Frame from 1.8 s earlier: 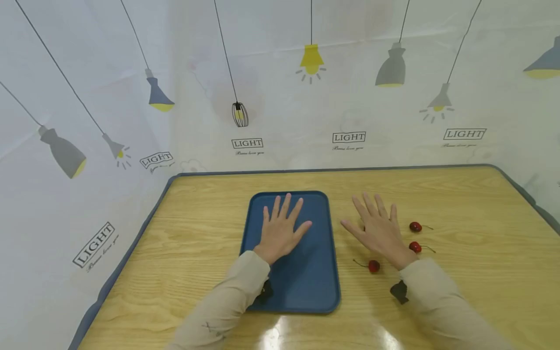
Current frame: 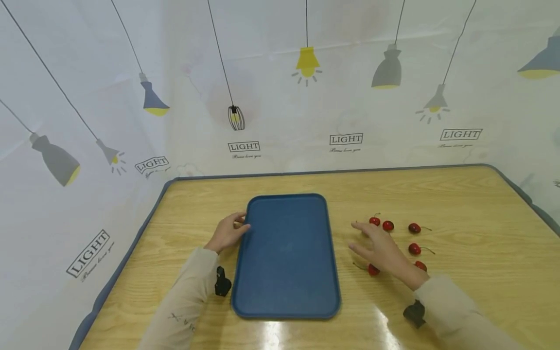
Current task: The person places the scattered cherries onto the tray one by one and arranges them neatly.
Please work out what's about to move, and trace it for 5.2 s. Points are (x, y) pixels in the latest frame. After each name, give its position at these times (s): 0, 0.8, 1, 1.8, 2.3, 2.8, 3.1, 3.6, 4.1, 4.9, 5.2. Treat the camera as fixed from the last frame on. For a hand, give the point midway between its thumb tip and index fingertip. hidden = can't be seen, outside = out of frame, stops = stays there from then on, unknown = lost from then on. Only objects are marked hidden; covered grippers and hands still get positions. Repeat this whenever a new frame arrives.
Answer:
red cherry: (373, 269) (373, 269) (373, 270) (373, 272) (373, 273) (374, 264) (375, 265) (374, 268) (373, 268) (381, 280) (380, 281)
right hand: (348, 231) (347, 248) (348, 253) (353, 261) (352, 261) (355, 263) stops

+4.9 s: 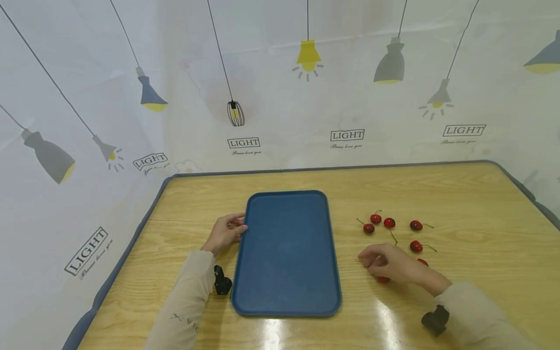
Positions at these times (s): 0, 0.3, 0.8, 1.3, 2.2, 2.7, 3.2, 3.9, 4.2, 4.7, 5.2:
red cherry: (382, 278) (382, 279) (382, 280) (382, 280) (378, 274) (369, 263) (352, 252) (316, 239) (307, 236) (292, 231) (277, 228)
right hand: (359, 260) (358, 262) (358, 264) (359, 262) (356, 254) (353, 242) (340, 232) (312, 219) (301, 217) (288, 211) (276, 209)

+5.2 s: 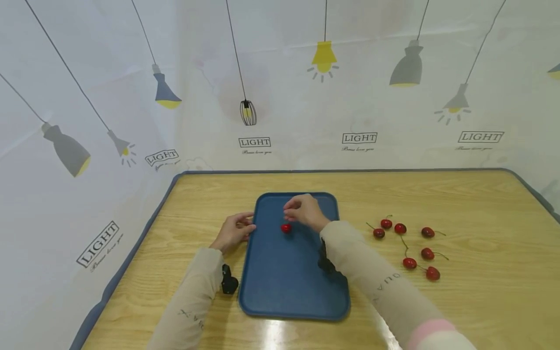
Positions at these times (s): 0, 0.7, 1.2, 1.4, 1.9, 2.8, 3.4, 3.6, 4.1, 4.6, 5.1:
red cherry: (286, 228) (277, 227) (274, 229) stops
right hand: (285, 210) (277, 209) (276, 212) (276, 212) (277, 213) (278, 212) (283, 205) (292, 207) (332, 211) (363, 211) (366, 217)

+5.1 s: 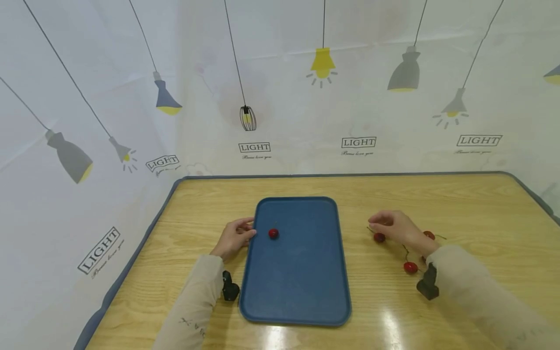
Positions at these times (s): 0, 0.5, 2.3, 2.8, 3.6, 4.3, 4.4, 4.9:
red cherry: (379, 237) (379, 238) (378, 245) (374, 245) (366, 239) (342, 241) (338, 241) (314, 239)
right hand: (366, 221) (364, 227) (359, 232) (359, 229) (358, 225) (338, 224) (334, 225) (310, 222)

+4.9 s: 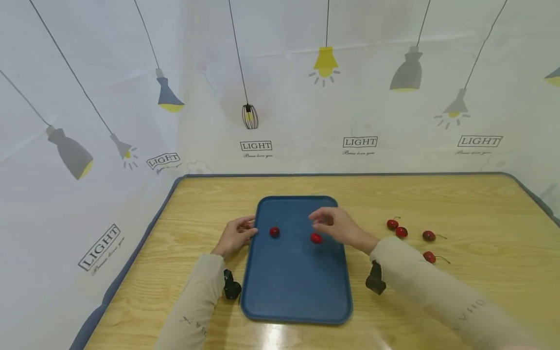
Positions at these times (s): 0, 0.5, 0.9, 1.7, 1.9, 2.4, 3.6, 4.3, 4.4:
red cherry: (316, 238) (302, 230) (293, 230) stops
right hand: (311, 220) (296, 215) (289, 216) (288, 218) (289, 218) (289, 219) (292, 219) (306, 215) (311, 216)

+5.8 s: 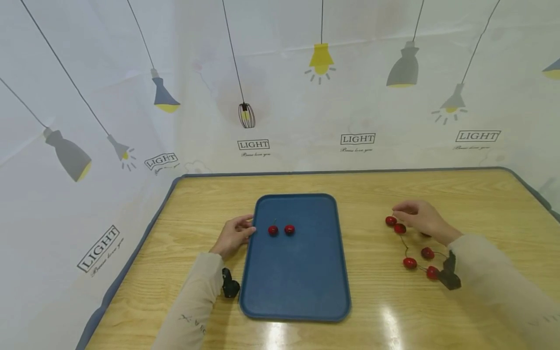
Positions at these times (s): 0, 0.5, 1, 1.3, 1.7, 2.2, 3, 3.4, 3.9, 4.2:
red cherry: (400, 228) (399, 231) (396, 233) (395, 234) (393, 234) (390, 234) (381, 237) stops
right hand: (388, 209) (390, 219) (389, 226) (386, 229) (384, 233) (384, 234) (380, 235) (379, 232) (378, 226) (377, 223)

